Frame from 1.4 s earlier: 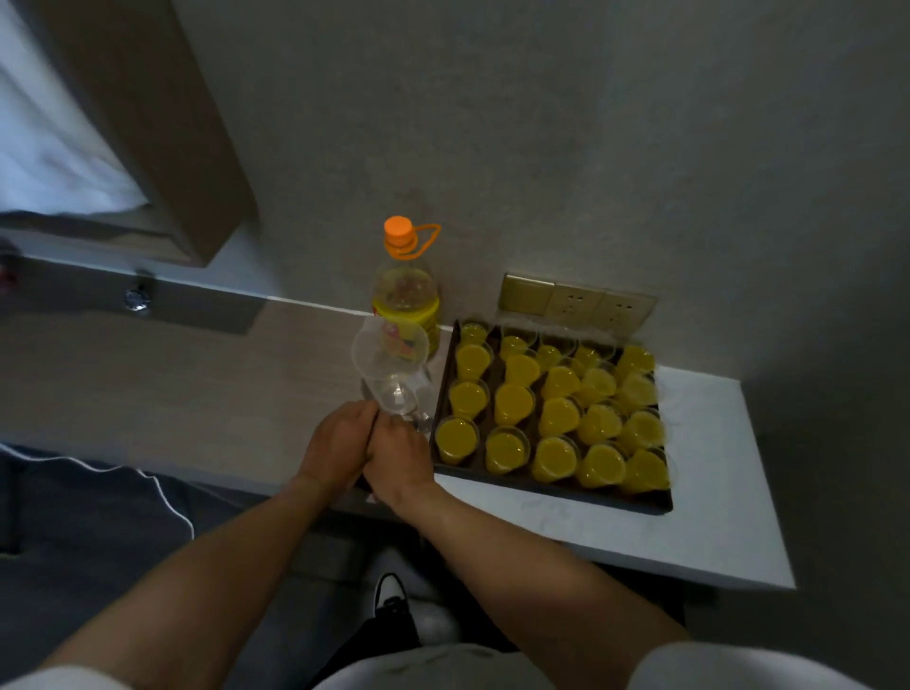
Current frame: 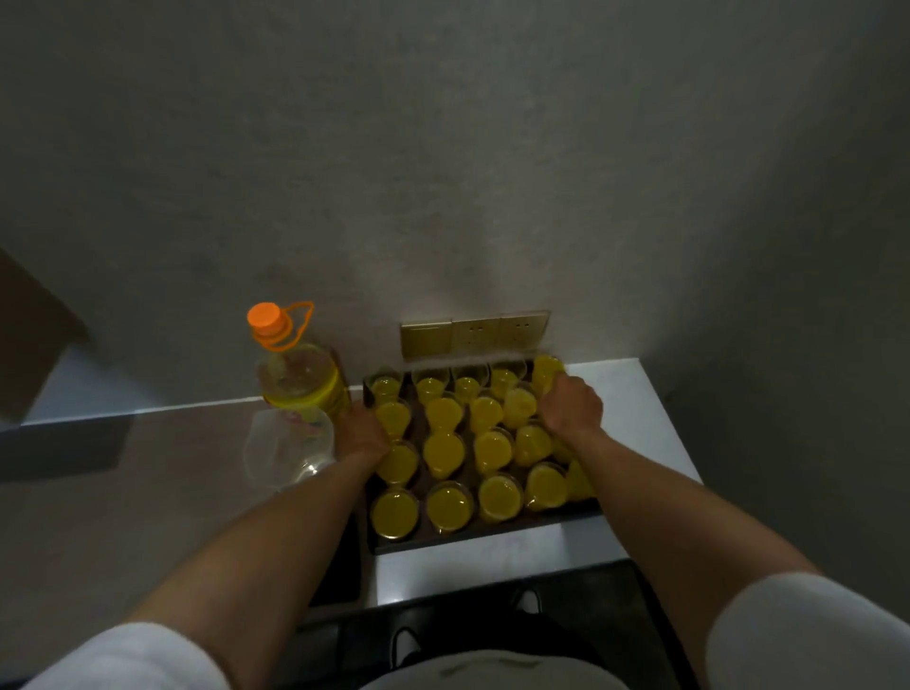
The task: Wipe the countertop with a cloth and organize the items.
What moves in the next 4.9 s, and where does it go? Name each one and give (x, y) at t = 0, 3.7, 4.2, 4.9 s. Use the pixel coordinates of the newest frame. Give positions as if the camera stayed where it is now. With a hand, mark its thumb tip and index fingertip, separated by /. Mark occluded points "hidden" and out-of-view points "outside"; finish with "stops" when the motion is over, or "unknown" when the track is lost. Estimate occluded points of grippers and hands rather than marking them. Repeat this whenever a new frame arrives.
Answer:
dark tray of juice cups: (481, 452) hidden hidden (567, 426)

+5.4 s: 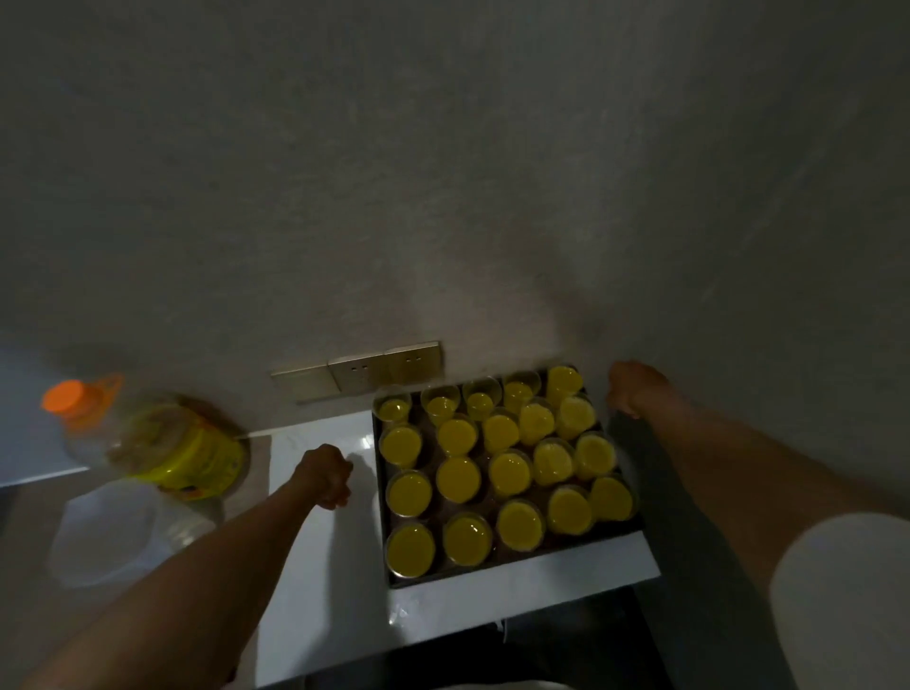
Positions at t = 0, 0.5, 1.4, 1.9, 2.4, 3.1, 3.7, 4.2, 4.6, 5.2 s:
blue cloth with dark backing: hidden (208, 644) (269, 594) (294, 580) (392, 538) (395, 459) (377, 419) (345, 435) (355, 511) (366, 593)
left hand: (346, 493)/(339, 495) (280, 521)/(273, 520) (264, 616)/(263, 576) (308, 628)/(292, 571) (402, 587)/(388, 538) (408, 491)/(391, 441) (381, 449)/(372, 409) (349, 465)/(338, 433) (356, 537)/(348, 503) (372, 623)/(361, 570)
right hand: (620, 395)/(622, 383) (480, 419)/(484, 424) (270, 620)/(280, 566) (296, 599)/(303, 547) (404, 560)/(405, 518) (407, 476)/(412, 435) (384, 435)/(388, 404) (352, 447)/(353, 415) (364, 524)/(368, 490) (366, 640)/(374, 559)

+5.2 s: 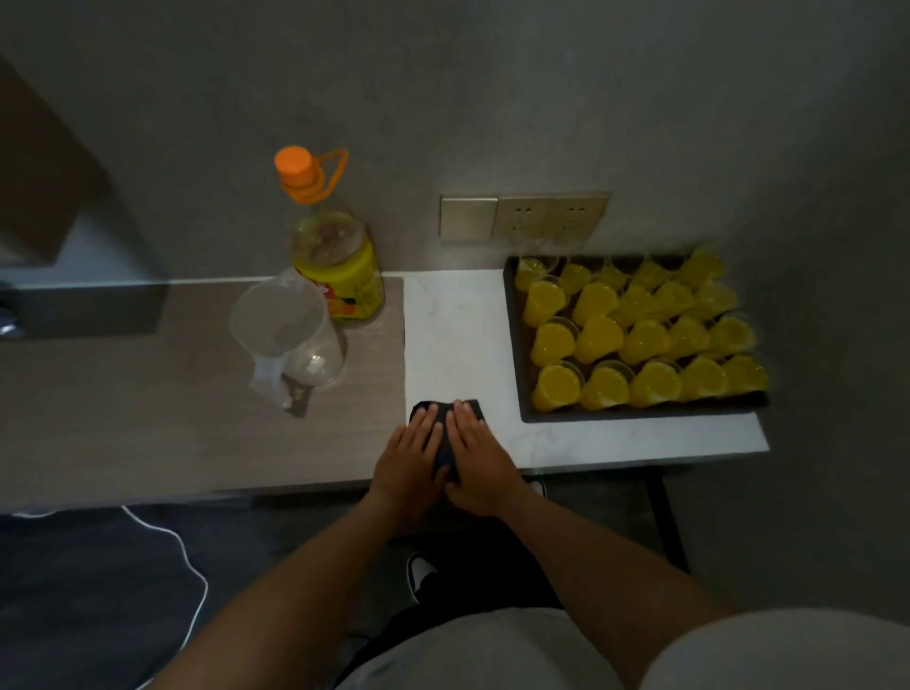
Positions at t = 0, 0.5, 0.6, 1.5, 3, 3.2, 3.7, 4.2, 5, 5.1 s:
blue cloth with dark backing: (446, 435) (448, 449) (447, 452) (425, 318) (462, 27) (463, 26) outside (372, 38) outside (457, 10)
left hand: (446, 464)/(437, 420) (432, 473)/(441, 448) (436, 462)/(440, 446) (420, 246)/(396, 284) outside outside outside outside outside/(398, 21) outside
right hand: (444, 472)/(452, 412) (457, 478)/(453, 426) (459, 488)/(448, 430) (458, 263)/(443, 263) outside outside (609, 41)/(607, 43) outside outside outside

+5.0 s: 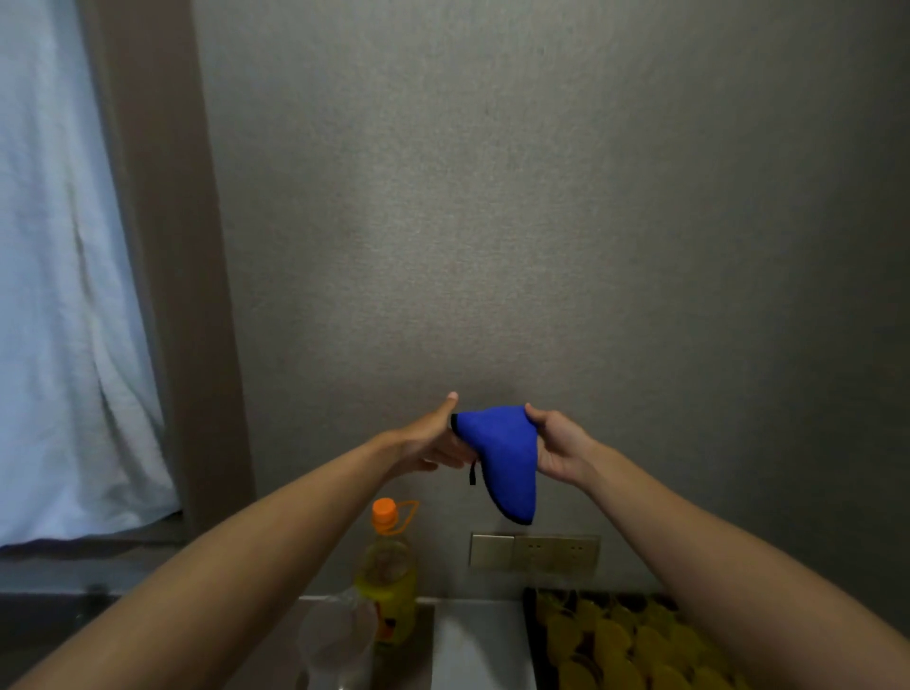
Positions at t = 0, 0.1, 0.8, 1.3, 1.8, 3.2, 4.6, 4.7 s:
blue cloth with dark backing: (502, 451) (500, 458) (491, 472) (508, 479) (510, 492) (503, 662) outside outside
left hand: (454, 397)/(475, 458) (466, 401)/(481, 439) (486, 437)/(467, 417) (493, 457)/(487, 435) (496, 462)/(489, 467) (483, 644)/(472, 635) outside outside
right hand: (521, 408)/(496, 423) (518, 409)/(494, 423) (514, 434)/(522, 427) (526, 448)/(527, 422) (536, 445)/(536, 468) (526, 659)/(518, 636) outside outside

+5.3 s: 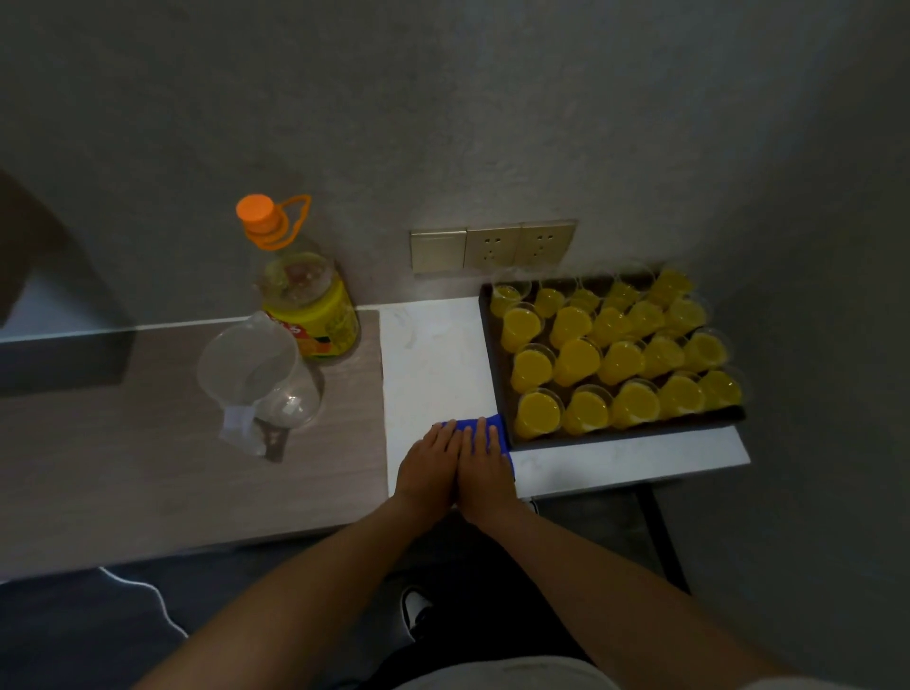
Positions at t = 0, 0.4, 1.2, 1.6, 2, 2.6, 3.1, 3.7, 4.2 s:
juice bottle with orange cap: (299, 285) (299, 285) (299, 285) (305, 288) (313, 289) (376, 282) (445, 276) (461, 278) (457, 279)
left hand: (463, 477)/(460, 433) (433, 407)/(433, 359) (295, 309)/(261, 292) (308, 290)/(214, 221) (308, 273)/(247, 249) (381, 254)/(326, 226) (457, 257)/(405, 233) (467, 276)/(425, 238) (416, 304)/(370, 247)
right hand: (453, 475)/(472, 424) (438, 416)/(446, 369) (330, 295)/(347, 264) (292, 289)/(335, 255) (292, 272)/(305, 256) (399, 242)/(393, 231) (440, 222)/(463, 218) (453, 249)/(480, 229) (448, 306)/(473, 310)

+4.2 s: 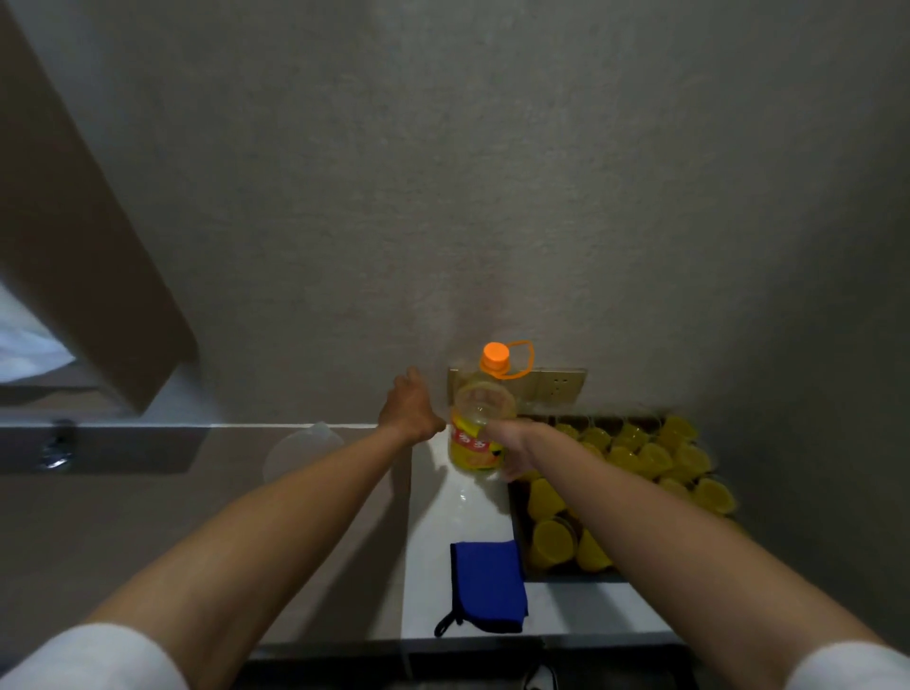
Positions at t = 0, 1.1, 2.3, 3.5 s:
clear plastic measuring jug: (303, 458) (260, 483) (428, 509) (502, 503)
left hand: (448, 427)/(416, 378) (311, 441)/(287, 443) (429, 445)/(418, 454) (460, 473)/(469, 465)
right hand: (474, 431)/(495, 436) (349, 466)/(349, 479) (464, 454)/(471, 464) (504, 451)/(513, 481)

